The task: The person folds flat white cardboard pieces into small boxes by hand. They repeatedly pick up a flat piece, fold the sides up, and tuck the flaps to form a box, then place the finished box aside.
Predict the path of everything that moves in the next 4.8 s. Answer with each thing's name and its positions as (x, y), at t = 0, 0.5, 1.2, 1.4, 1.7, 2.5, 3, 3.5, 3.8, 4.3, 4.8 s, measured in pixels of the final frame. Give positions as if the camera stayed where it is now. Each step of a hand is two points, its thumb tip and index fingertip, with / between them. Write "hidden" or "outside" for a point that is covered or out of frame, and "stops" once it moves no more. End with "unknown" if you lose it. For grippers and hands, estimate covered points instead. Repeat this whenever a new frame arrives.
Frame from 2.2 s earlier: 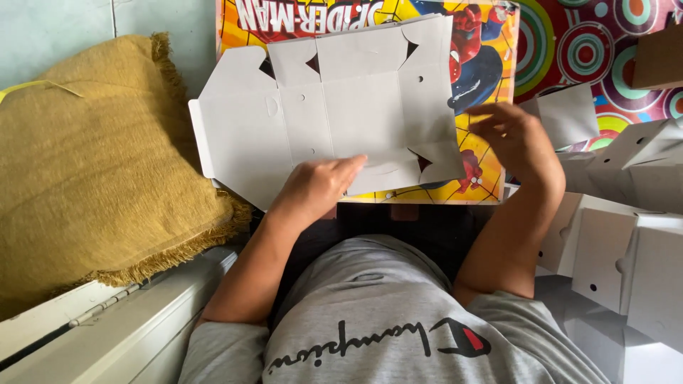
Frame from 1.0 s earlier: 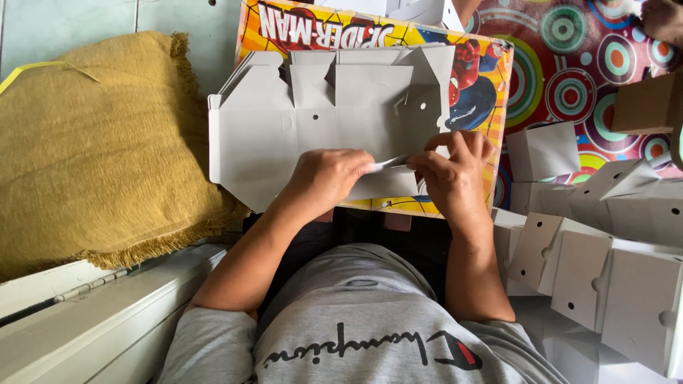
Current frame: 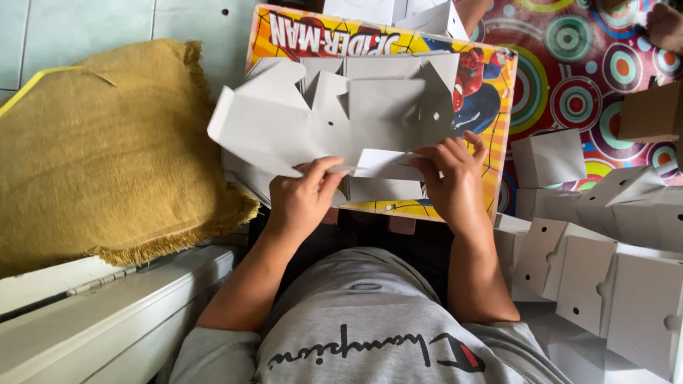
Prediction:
white cardboard box: (357, 124) (373, 115) (382, 116) (384, 111) (425, 98) (412, 107) (367, 117) (385, 125) (384, 129) (383, 135) (394, 129)
left hand: (341, 174)/(339, 160) (365, 171)/(355, 171) (365, 171)/(367, 170) (365, 175)/(389, 147) (334, 168)/(309, 127) (353, 163)/(355, 113) (358, 150)/(364, 162) (391, 171)/(415, 151) (397, 174)/(423, 140) (368, 150)/(359, 136) (386, 151)/(398, 136)
right hand: (410, 157)/(414, 156) (390, 166)/(395, 166) (385, 172)/(392, 168) (384, 171)/(394, 168) (443, 174)/(446, 140) (446, 120)/(465, 78) (497, 137)/(503, 112) (420, 182)/(431, 150) (409, 181)/(422, 151) (418, 160)/(425, 154) (407, 167)/(417, 164)

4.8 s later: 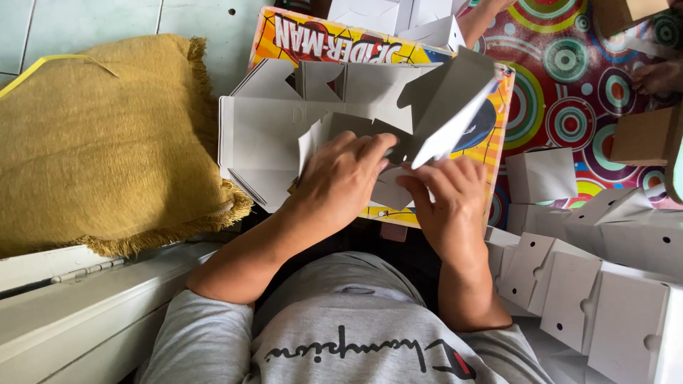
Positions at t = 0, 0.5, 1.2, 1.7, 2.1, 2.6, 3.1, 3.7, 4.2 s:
white cardboard box: (390, 137) (401, 138) (404, 145) (401, 147) (408, 139) (393, 127) (392, 124) (373, 116) (360, 114)
left hand: (381, 158)/(393, 144) (388, 200)/(413, 182) (377, 182)/(352, 166) (378, 181)/(361, 174) (389, 199)/(397, 166) (312, 179)/(370, 148) (307, 163)/(365, 140) (293, 154)/(350, 131) (315, 162)/(354, 139)
right hand: (401, 175)/(410, 172) (416, 174)/(412, 169) (406, 175)/(410, 168) (396, 180)/(397, 175) (400, 182)/(407, 177) (418, 185)/(418, 173) (401, 184)/(400, 171) (462, 152)/(463, 137) (387, 160)/(397, 163)

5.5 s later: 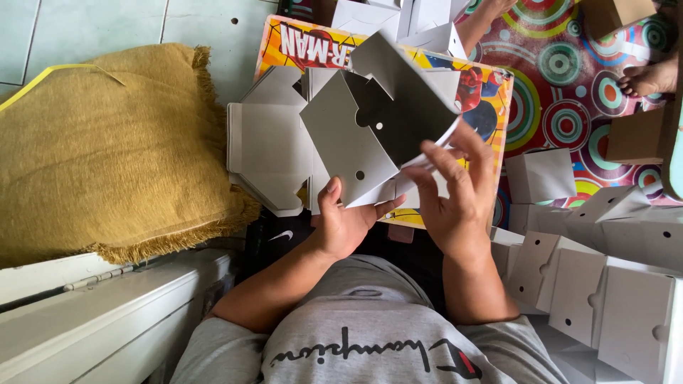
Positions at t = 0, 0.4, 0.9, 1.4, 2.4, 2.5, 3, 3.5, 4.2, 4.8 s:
white cardboard box: (374, 123) (376, 132) (372, 141) (392, 160) (384, 175) (386, 175) (387, 180) (391, 192) (400, 203) (395, 210)
left hand: (332, 172)/(376, 156) (335, 174)/(384, 161) (331, 171)/(383, 161) (387, 242)/(340, 148) (373, 227)/(336, 170) (373, 227)/(336, 169) (376, 228)/(346, 175) (376, 221)/(356, 189) (384, 230)/(376, 197) (389, 266)/(342, 169)
right hand: (411, 164)/(423, 147) (416, 169)/(420, 154) (410, 174)/(410, 156) (464, 180)/(464, 127) (453, 165)/(417, 164) (456, 164)/(421, 163) (445, 176)/(400, 186) (420, 181)/(426, 169) (427, 184)/(437, 133) (425, 251)/(407, 186)

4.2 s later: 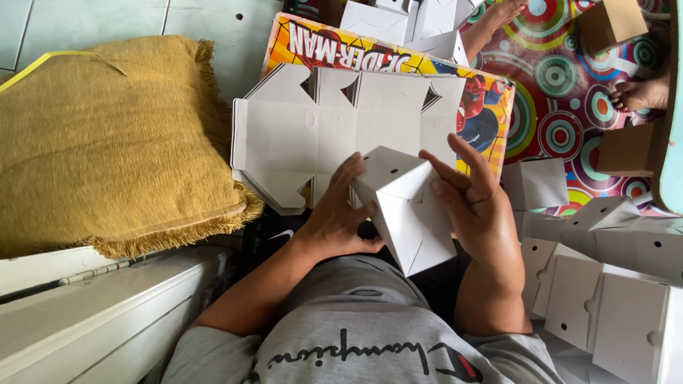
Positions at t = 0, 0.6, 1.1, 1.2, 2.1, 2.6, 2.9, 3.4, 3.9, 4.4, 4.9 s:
white cardboard box: (406, 208) (403, 215) (399, 212) (401, 210) (395, 213) (390, 177) (376, 170) (373, 178) (379, 194) (379, 207) (384, 208)
left hand: (387, 234)/(383, 202) (392, 270)/(352, 173) (386, 270)/(365, 170) (388, 269)/(368, 171) (372, 277)/(366, 178) (380, 223)/(360, 187) (366, 199)/(366, 167) (352, 230)/(359, 218) (372, 196)/(370, 217) (360, 236)/(354, 256) (364, 241)/(358, 251)
right hand: (433, 190)/(446, 141) (432, 257)/(417, 193) (452, 237)/(430, 214) (455, 228)/(431, 214) (443, 231)/(419, 218) (420, 193)/(413, 192) (396, 209)/(406, 192) (383, 208)/(407, 160) (395, 232)/(413, 189) (398, 254)/(427, 199) (403, 254)/(434, 203)

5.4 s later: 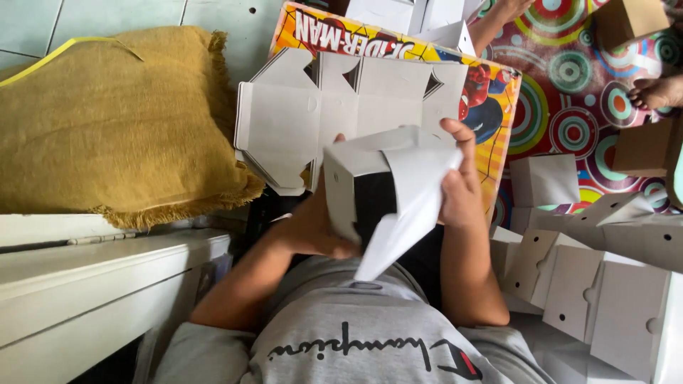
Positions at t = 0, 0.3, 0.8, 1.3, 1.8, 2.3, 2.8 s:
white cardboard box: (390, 194) (369, 179) (367, 193) (382, 171) (381, 170) (386, 163) (552, 99)
left hand: (361, 251)/(332, 134) (365, 205)/(322, 128) (360, 227)/(342, 141) (381, 208)/(332, 140) (373, 218)/(324, 133) (384, 227)/(325, 138) (382, 208)/(375, 159)
right hand: (446, 179)/(447, 129) (385, 192)/(403, 135) (386, 231)/(400, 160) (379, 217)/(413, 157) (389, 209)/(421, 155) (380, 216)/(410, 159) (545, 84)/(629, 73)

